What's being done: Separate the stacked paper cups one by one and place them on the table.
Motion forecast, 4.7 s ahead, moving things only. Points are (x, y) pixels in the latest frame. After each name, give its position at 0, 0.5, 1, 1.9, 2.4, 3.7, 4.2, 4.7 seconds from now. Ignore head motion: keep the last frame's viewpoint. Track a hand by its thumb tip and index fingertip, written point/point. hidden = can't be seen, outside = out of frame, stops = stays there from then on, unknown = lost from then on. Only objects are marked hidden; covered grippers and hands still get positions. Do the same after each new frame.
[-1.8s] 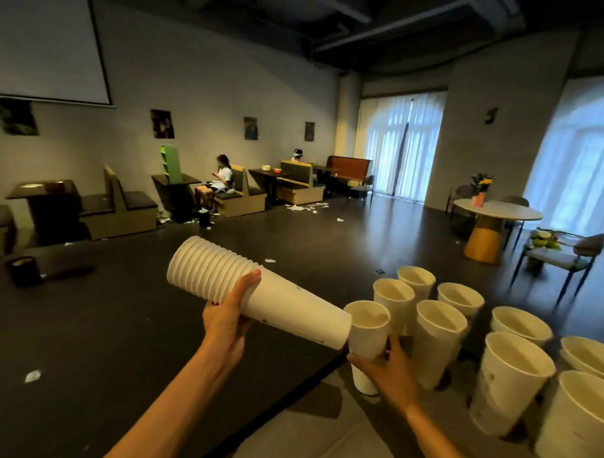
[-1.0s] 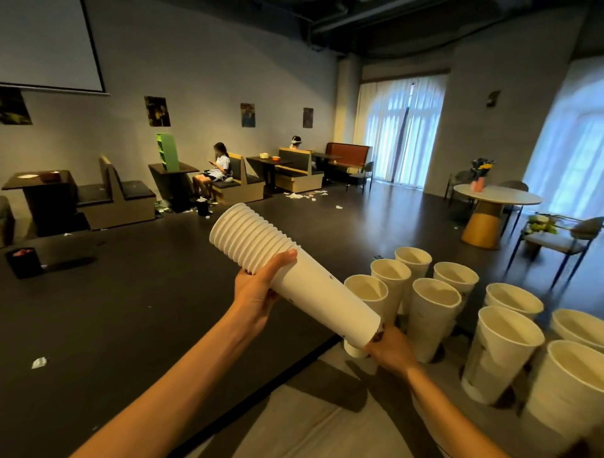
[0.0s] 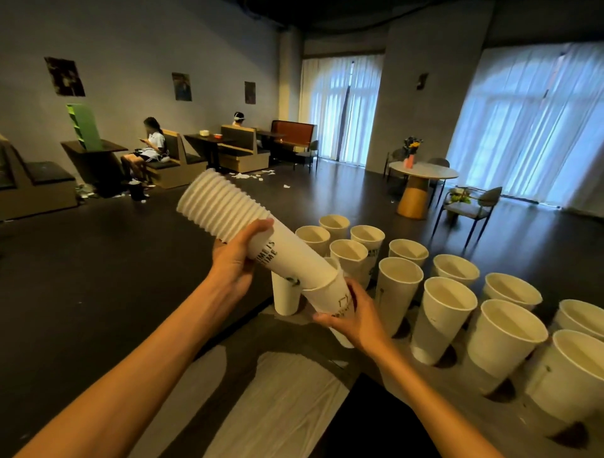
stack of white paper cups: (250, 229) (217, 227) (348, 264) (308, 226) (375, 236) (369, 234) (564, 339) (494, 287)
white paper cup: hidden hidden hidden hidden hidden (463, 371) outside outside
white paper cup: hidden hidden hidden hidden hidden hidden (603, 429) (547, 427)
left hand: (271, 226)/(247, 220) (226, 216)/(213, 222) (366, 272)/(356, 251) (322, 217)/(300, 217) (395, 226)/(369, 216) (377, 212)/(359, 217) outside/(562, 301) (541, 273)/(474, 250)
right hand: (312, 315)/(335, 277) (306, 306)/(335, 281) (396, 278)/(367, 300) (361, 336)/(386, 307) (414, 349)/(412, 344) (417, 376)/(436, 339) outside/(562, 385) (530, 440)/(540, 380)

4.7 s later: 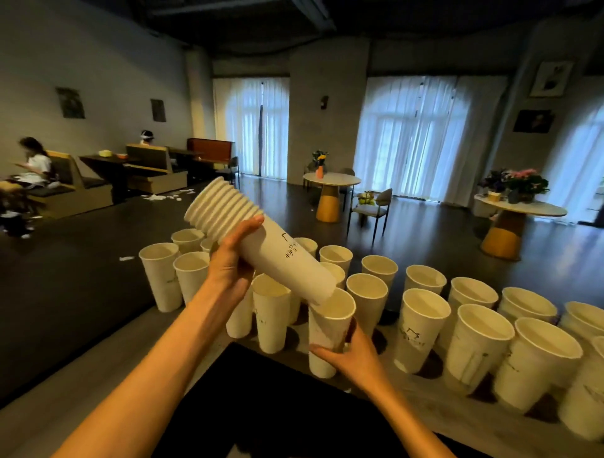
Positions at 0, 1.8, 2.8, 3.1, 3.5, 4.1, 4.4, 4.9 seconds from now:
stack of white paper cups: (260, 241) (339, 246) (399, 252) (390, 242) (494, 307) (498, 283) (497, 270) outside
white paper cup: (328, 334) (311, 322) stops
white paper cup: hidden (360, 352) (406, 353) stops
white paper cup: hidden hidden (425, 370) (421, 368) (429, 366) (444, 364) stops
white paper cup: hidden hidden hidden hidden (499, 366) (504, 400) (478, 391) (479, 403)
left hand: (266, 224)/(258, 221) (349, 227)/(343, 213) (419, 234)/(394, 220) (397, 215)/(387, 200) (522, 288)/(509, 263) (533, 256)/(472, 228) (529, 241)/(475, 213) outside
right hand: (310, 342)/(335, 308) (361, 382)/(375, 343) (400, 388)/(434, 355) (391, 399)/(421, 363) (528, 379)/(496, 372) (502, 426)/(516, 376) (477, 417)/(486, 366) (592, 398)/(580, 385)

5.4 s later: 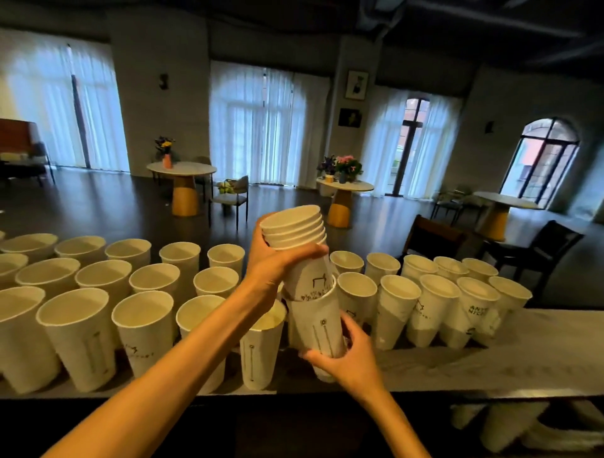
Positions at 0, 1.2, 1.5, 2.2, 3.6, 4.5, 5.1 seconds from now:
stack of white paper cups: (300, 250) (409, 266) (399, 270) (378, 235) (462, 256) (522, 277) (521, 258)
white paper cup: hidden (458, 293) (443, 301) (381, 340) outside stops
white paper cup: hidden hidden hidden hidden (421, 347) (533, 337) (533, 337)
white paper cup: hidden hidden hidden hidden hidden (568, 341) (507, 337)
left hand: (327, 252)/(288, 216) (440, 242)/(395, 217) (423, 248)/(385, 224) (386, 193)/(364, 185) (486, 219)/(440, 201) (564, 276)/(505, 249) (552, 221)/(488, 205)
right hand: (300, 355)/(325, 311) (402, 309)/(383, 310) (396, 327)/(390, 300) (353, 388)/(361, 338) (418, 381)/(413, 336) (518, 367)/(510, 328) (466, 372)/(448, 332)

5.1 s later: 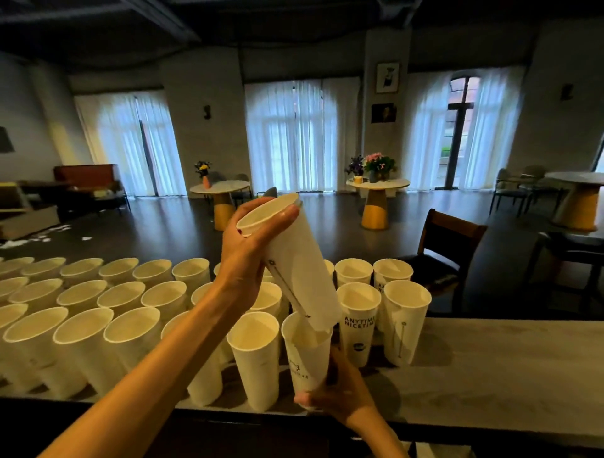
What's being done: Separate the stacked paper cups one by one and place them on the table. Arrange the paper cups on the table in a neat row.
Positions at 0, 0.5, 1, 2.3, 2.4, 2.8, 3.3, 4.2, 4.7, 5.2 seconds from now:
stack of white paper cups: (294, 260) (418, 311) hidden hidden hidden hidden hidden hidden hidden hidden
white paper cup: (256, 360) (256, 360) (256, 360) (256, 360) (256, 360) (256, 360) (256, 360) (256, 360) (256, 360) (243, 362)
white paper cup: hidden hidden (372, 252) (377, 356) (375, 356) (367, 352) (366, 356) (368, 364) stops
white paper cup: hidden (427, 336) (446, 352) (433, 358) (430, 358) (427, 357) (427, 363) (427, 369) stops
left hand: (293, 212)/(273, 199) (425, 262)/(427, 267) (405, 235)/(354, 203) (410, 361)/(362, 315) (406, 365)/(361, 320) (397, 384)/(364, 342) (388, 406)/(366, 370) (373, 442)/(337, 383) (265, 452)/(258, 401) (268, 412)/(246, 362)
right hand: (292, 397)/(314, 347) (431, 337)/(391, 328) (422, 377)/(445, 350) (410, 404)/(426, 373) (410, 404)/(425, 376) (409, 405)/(425, 375) (404, 411)/(424, 379) (417, 448)/(465, 419) (296, 430)/(327, 405) (282, 396)/(320, 387)

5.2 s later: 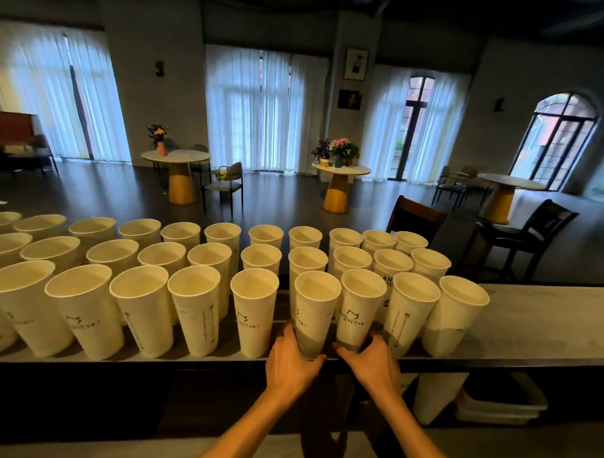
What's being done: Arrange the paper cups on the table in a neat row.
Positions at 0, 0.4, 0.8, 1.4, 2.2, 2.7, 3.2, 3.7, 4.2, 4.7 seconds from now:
white paper cup: (90, 311) (90, 311) (90, 311) (90, 311) (90, 311) (90, 311) (90, 311) (133, 310) (115, 309) (86, 313)
white paper cup: (146, 311) (146, 311) (146, 311) (146, 311) (146, 311) (146, 311) (146, 311) (168, 309) (163, 311) (144, 315)
white paper cup: (197, 310) (197, 310) (197, 310) (197, 310) (212, 307) (211, 311) (205, 315) stops
white paper cup: (255, 312) (255, 312) (255, 312) (255, 312) (267, 308) (267, 312) (263, 317) stops
left hand: (327, 356)/(296, 318) (329, 357)/(300, 318) (316, 370)/(295, 337) (206, 370)/(184, 359) (218, 352)/(195, 332) (216, 360)/(195, 343) (113, 379)/(99, 362) (105, 354)/(89, 333) (103, 357)/(95, 336) (20, 381)/(9, 375)
right hand: (334, 344)/(361, 336) (338, 352)/(360, 344) (338, 366)/(363, 357) (239, 368)/(285, 347) (237, 354)/(267, 339) (243, 358)/(274, 344) (139, 382)/(175, 364) (120, 350)/(167, 339) (127, 355)/(171, 344) (29, 394)/(59, 381)

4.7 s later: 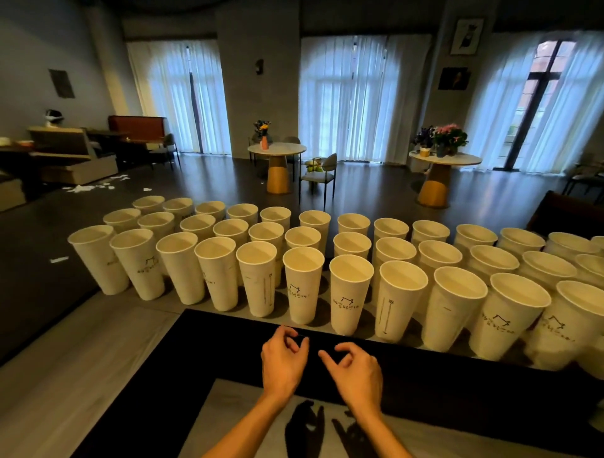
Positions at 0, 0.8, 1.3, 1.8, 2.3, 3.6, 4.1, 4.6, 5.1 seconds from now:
left hand: (308, 342)/(299, 336) (271, 313)/(253, 297) (267, 317)/(251, 306) (252, 327)/(236, 312) (268, 319)/(251, 296) (192, 311)/(180, 319) (196, 298)/(181, 287) (193, 302)/(184, 291) (191, 308)/(177, 295)
right hand: (321, 354)/(333, 348) (277, 315)/(313, 308) (281, 319)/(311, 316) (280, 329)/(320, 323) (281, 322)/(308, 313) (197, 328)/(228, 316) (199, 302)/(228, 301) (203, 307)/(228, 299) (202, 319)/(228, 308)

